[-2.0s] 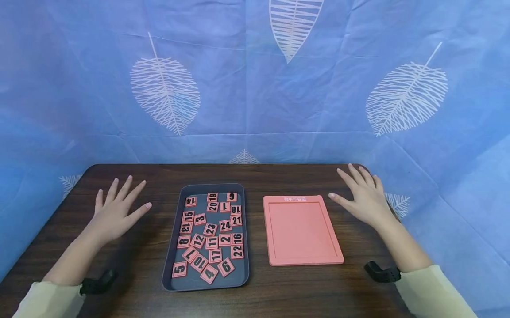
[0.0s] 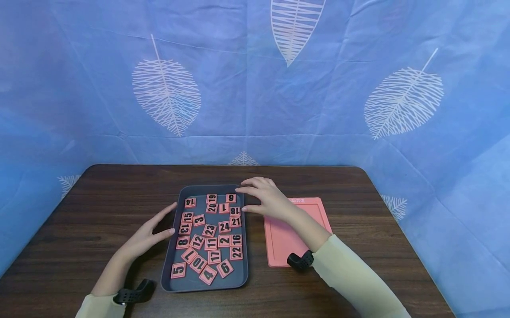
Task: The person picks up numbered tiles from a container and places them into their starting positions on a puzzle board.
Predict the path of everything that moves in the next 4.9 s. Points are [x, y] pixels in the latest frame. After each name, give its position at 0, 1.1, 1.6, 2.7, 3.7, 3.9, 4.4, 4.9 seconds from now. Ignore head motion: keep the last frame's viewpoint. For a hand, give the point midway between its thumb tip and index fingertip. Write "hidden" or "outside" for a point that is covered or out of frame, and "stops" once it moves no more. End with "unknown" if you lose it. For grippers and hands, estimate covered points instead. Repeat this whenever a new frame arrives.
right hand: [244, 200] [227, 207] [227, 207] [226, 208] [229, 211] [230, 211] [231, 209] [239, 207]

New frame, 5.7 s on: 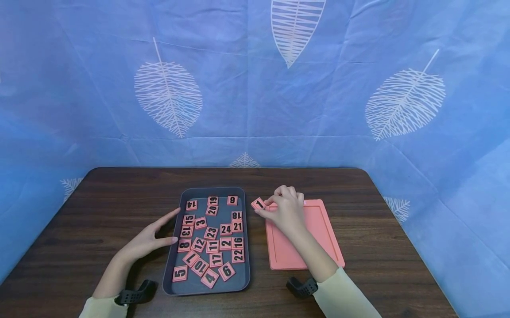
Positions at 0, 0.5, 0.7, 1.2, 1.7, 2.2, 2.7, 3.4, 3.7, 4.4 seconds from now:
pink number 1 tile: [259, 205] [272, 210] stops
right hand: [267, 209] [280, 216] [283, 217] [283, 218] [282, 218] [282, 215] [265, 214] [239, 237] [233, 242] [233, 246]

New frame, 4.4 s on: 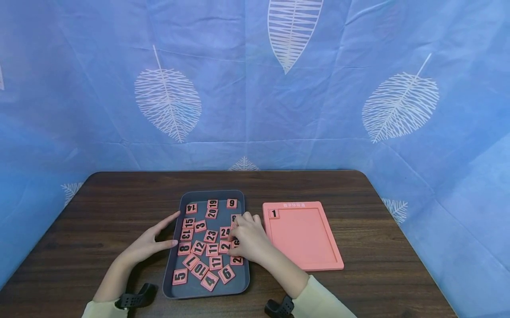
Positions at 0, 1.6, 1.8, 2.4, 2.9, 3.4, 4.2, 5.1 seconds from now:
pink number 2 tile: [225, 246] [280, 212] stops
right hand: [233, 249] [286, 216] [290, 217] [290, 218] [288, 214] [261, 211] [214, 222] [207, 225]

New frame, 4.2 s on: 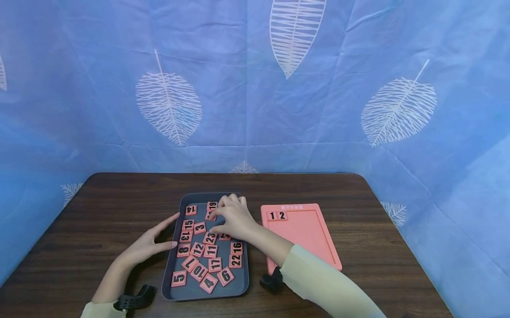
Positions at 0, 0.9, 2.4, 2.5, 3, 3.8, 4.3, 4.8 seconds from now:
pink number 3 tile: [199, 228] [200, 229] [215, 218] [220, 217] [249, 213] [286, 213] [294, 215] [292, 215]
right hand: [215, 226] [207, 229] [225, 221] [229, 220] [256, 217] [292, 217] [300, 221] [300, 220]

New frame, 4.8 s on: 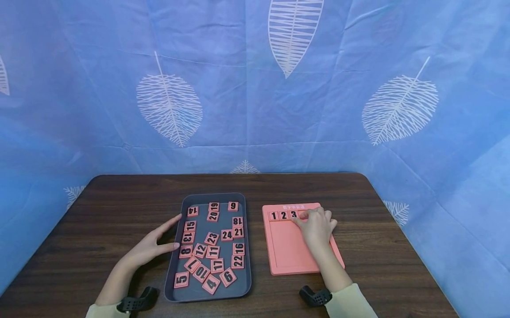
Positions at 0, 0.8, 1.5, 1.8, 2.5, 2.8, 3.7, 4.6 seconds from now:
pink number 4 tile: [211, 284] [211, 284] [211, 284] [211, 284] [211, 285] [211, 284] [217, 272] [271, 236]
right hand: [301, 220] [279, 218] [236, 253] [222, 272] [216, 285] [216, 285] [224, 273] [278, 239]

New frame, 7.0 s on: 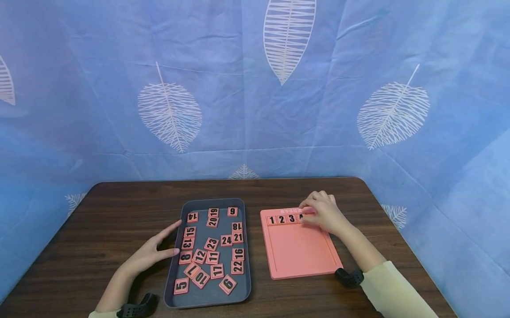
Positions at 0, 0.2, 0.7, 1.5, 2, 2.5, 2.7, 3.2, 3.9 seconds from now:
pink number 5 tile: [181, 286] [181, 286] [181, 286] [181, 286] [181, 286] [183, 287] [185, 285] [212, 261] [271, 221]
right hand: [305, 215] [294, 218] [249, 243] [198, 281] [189, 288] [190, 290] [192, 288] [220, 266] [276, 226]

